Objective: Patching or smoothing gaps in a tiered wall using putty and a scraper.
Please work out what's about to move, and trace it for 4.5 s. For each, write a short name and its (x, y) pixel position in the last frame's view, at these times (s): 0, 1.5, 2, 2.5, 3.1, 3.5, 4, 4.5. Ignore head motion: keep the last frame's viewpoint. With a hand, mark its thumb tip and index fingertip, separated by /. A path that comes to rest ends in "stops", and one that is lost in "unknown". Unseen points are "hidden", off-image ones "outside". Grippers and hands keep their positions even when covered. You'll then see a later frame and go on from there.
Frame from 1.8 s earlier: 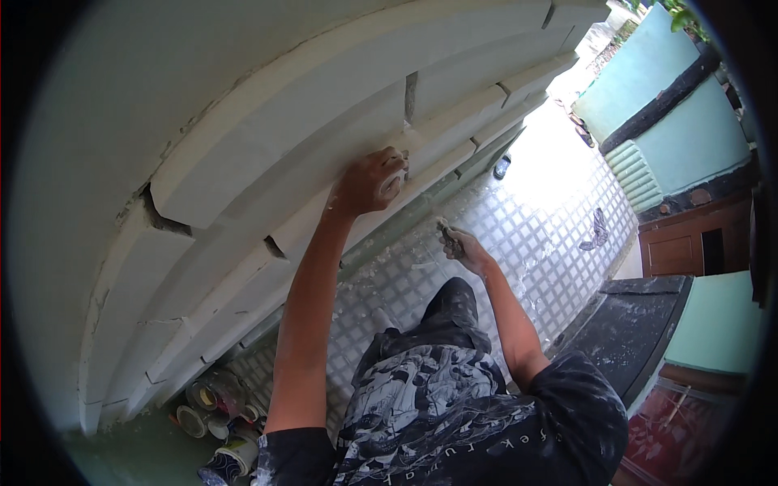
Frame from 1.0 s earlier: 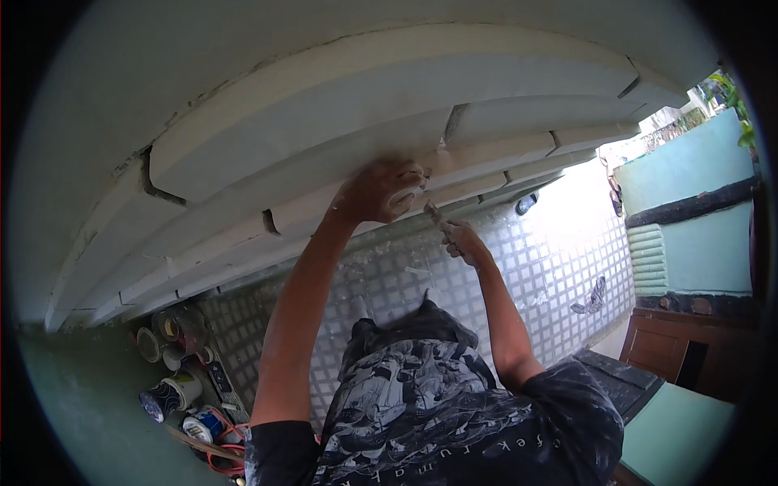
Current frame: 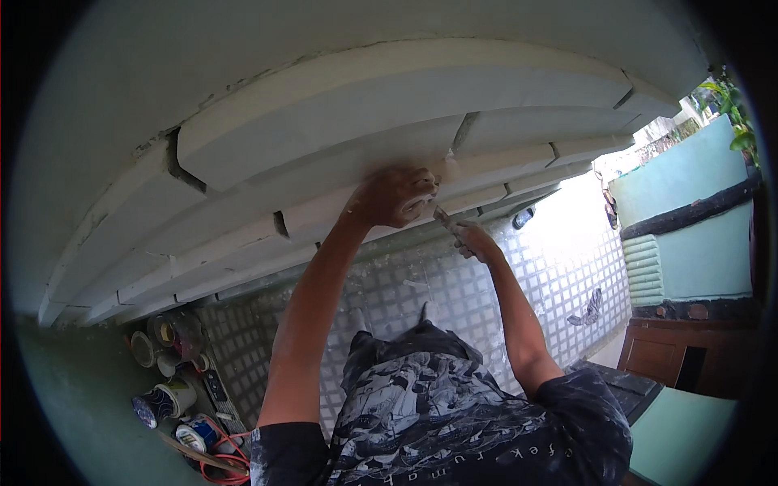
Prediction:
metal putty scraper: (449, 222) (453, 221) (452, 210) (453, 210) (451, 208) (450, 210) (448, 204) (447, 198)
right hand: (449, 223)/(450, 234) (455, 216)/(461, 220) (455, 199)/(464, 205) (459, 203)/(464, 209) (463, 199)/(470, 205) (457, 199)/(464, 206) (453, 200)/(457, 204) (442, 195)/(449, 197)

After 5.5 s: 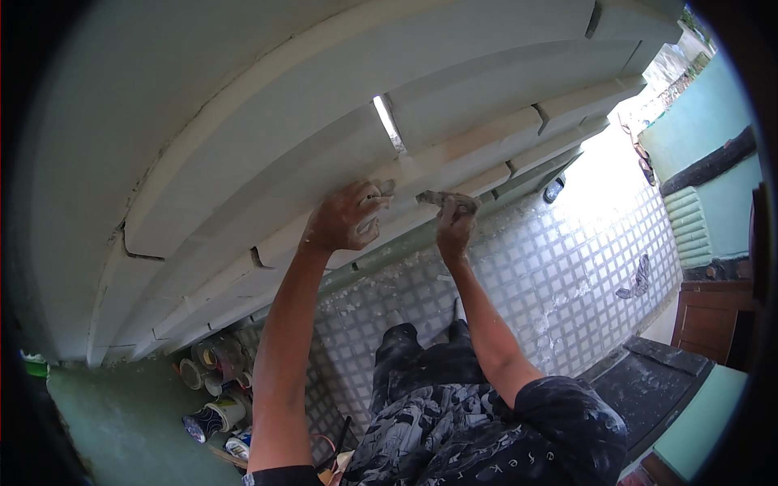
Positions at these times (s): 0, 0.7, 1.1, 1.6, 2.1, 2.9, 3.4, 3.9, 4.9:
metal putty scraper: (441, 200) (438, 211) (478, 316) (508, 352) (588, 289) (647, 129) (633, 106) (633, 113) (650, 104)
folded sandpaper sheet: (368, 222) (382, 220) (409, 301) (434, 294) (515, 277) (551, 185) (584, 164) hidden hidden
left hand: (370, 220)/(379, 206) (388, 220)/(396, 204) (409, 300)/(422, 290) (432, 303)/(444, 290) (516, 267)/(516, 250) (563, 188)/(556, 168) (578, 158)/(583, 143) (581, 147)/(590, 134) (575, 146)/(583, 140)
right hand: (443, 198)/(449, 197) (439, 205)/(449, 202) (485, 313)/(491, 313) (526, 363)/(525, 360) (597, 308)/(598, 297) (643, 149)/(647, 136) (634, 126)/(635, 107) (646, 135)/(639, 116) (656, 124)/(652, 112)

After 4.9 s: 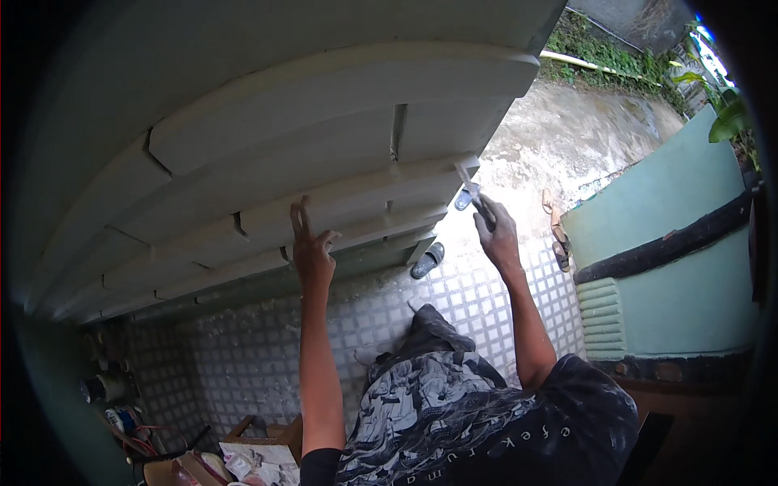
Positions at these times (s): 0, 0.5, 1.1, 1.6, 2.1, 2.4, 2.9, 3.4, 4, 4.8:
metal putty scraper: (474, 194) (433, 227) (367, 258) (375, 284) (353, 282) (356, 280) (357, 285) (373, 286) (331, 288) (330, 307)
folded sandpaper sheet: hidden (380, 267) (397, 266) (410, 265) (404, 287) (397, 274) (396, 250) (418, 238) (483, 62) (529, 102)
left hand: (322, 247)/(333, 242) (389, 252)/(372, 237) (393, 257)/(375, 259) (403, 274)/(392, 274) (385, 278)/(362, 268) (384, 274)/(351, 265) (398, 278)/(359, 259) (420, 286)/(395, 266) (366, 285)/(350, 273) (341, 297)/(343, 295)
right hand: (475, 223)/(478, 206) (442, 250)/(441, 228) (420, 275)/(405, 256) (403, 275)/(404, 268) (406, 275)/(408, 268) (410, 299)/(404, 291) (409, 281)/(394, 269) (417, 243)/(409, 222) (484, 83)/(471, 55) (512, 121)/(522, 95)

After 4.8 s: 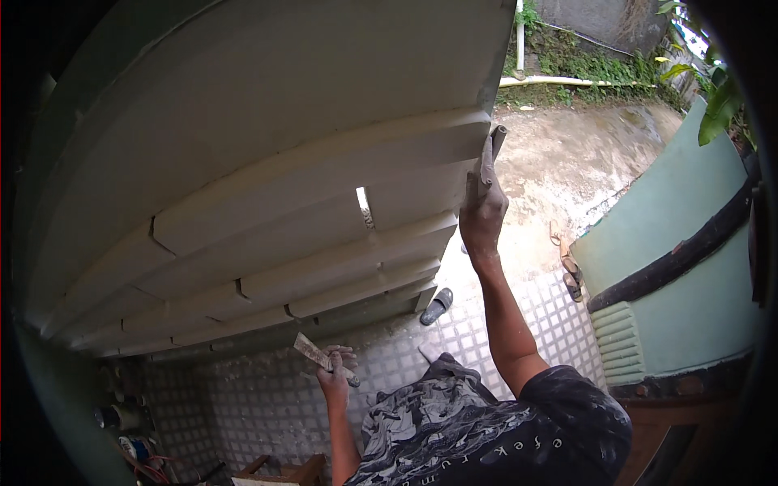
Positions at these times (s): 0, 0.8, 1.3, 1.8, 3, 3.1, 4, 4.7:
metal putty scraper: (326, 361) (334, 356) (334, 367) (324, 399) (276, 422) (279, 418) (293, 405) (305, 377)
folded sandpaper sheet: (491, 154) (473, 203) (429, 201) (290, 173) (351, 236) (363, 206) (427, 228) (511, 221)
left hand: (335, 352)/(338, 349) (351, 352)/(326, 337) (350, 361)/(328, 351) (335, 390)/(316, 384) (288, 415)/(271, 405) (290, 413)/(273, 403) (303, 400)/(289, 388) (322, 373)/(303, 359)
right hand: (475, 177)/(483, 148) (463, 208)/(465, 204) (415, 207)/(416, 197) (306, 222)/(277, 194) (323, 243)/(325, 221) (339, 239)/(336, 215) (436, 253)/(421, 234) (510, 240)/(503, 223)

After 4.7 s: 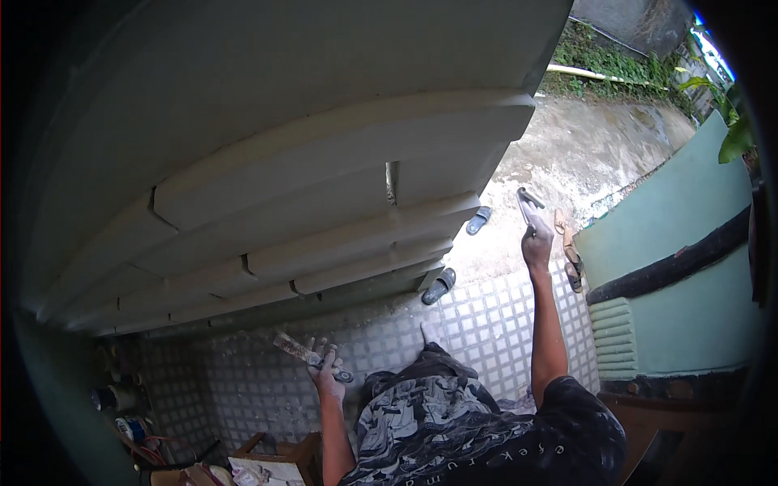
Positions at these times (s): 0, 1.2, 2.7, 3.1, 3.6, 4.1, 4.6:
metal putty scraper: (311, 357) (330, 315) (288, 375) (350, 344) (367, 322) (409, 306) (408, 305)
folded sandpaper sheet: (529, 207) (462, 241) (353, 329) (375, 328) (376, 310) (426, 310) (419, 283)
left hand: (330, 353)/(309, 339) (338, 328)/(331, 306) (297, 372)/(292, 360) (357, 342)/(363, 338) (387, 323)/(386, 322) (408, 312)/(406, 309) (428, 296)/(420, 290)
right hand: (527, 225)/(521, 208) (452, 248)/(452, 237) (364, 337)/(357, 328) (375, 334)/(371, 323) (394, 343)/(390, 320) (435, 315)/(426, 309) (441, 316)/(427, 302)

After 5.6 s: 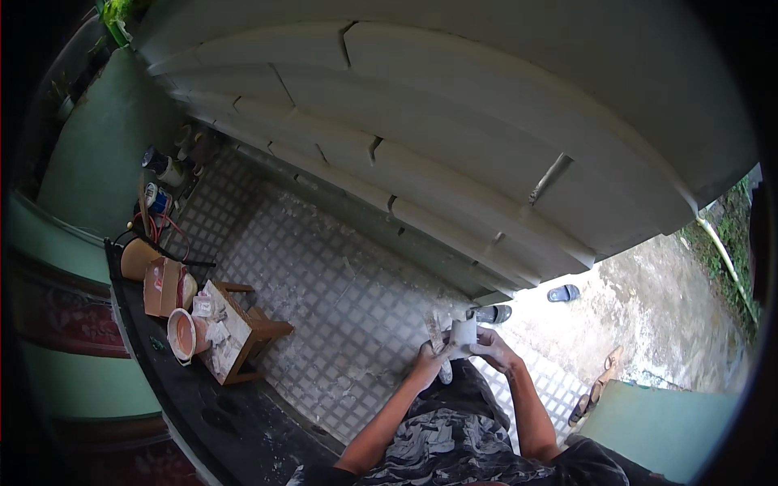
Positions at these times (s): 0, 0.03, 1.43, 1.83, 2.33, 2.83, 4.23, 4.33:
metal putty scraper: (439, 343) (438, 348) (379, 338) (383, 330) (378, 303) (345, 296) (314, 215) (327, 203)
folded sandpaper sheet: (463, 332) (463, 339) (443, 245) (503, 281) (513, 280) (392, 254) (457, 280) (454, 298)
left hand: (453, 344)/(454, 336) (451, 347)/(451, 340) (387, 331)/(388, 327) (391, 322)/(392, 320) (383, 292)/(384, 291) (346, 285)/(350, 282) (318, 227)/(314, 205) (324, 209)/(319, 182)
right hand: (471, 347)/(461, 333) (469, 347)/(461, 332) (441, 260)/(443, 245) (504, 294)/(505, 273) (507, 301)/(505, 277) (403, 270)/(383, 264) (452, 284)/(456, 279) (448, 311)/(454, 304)

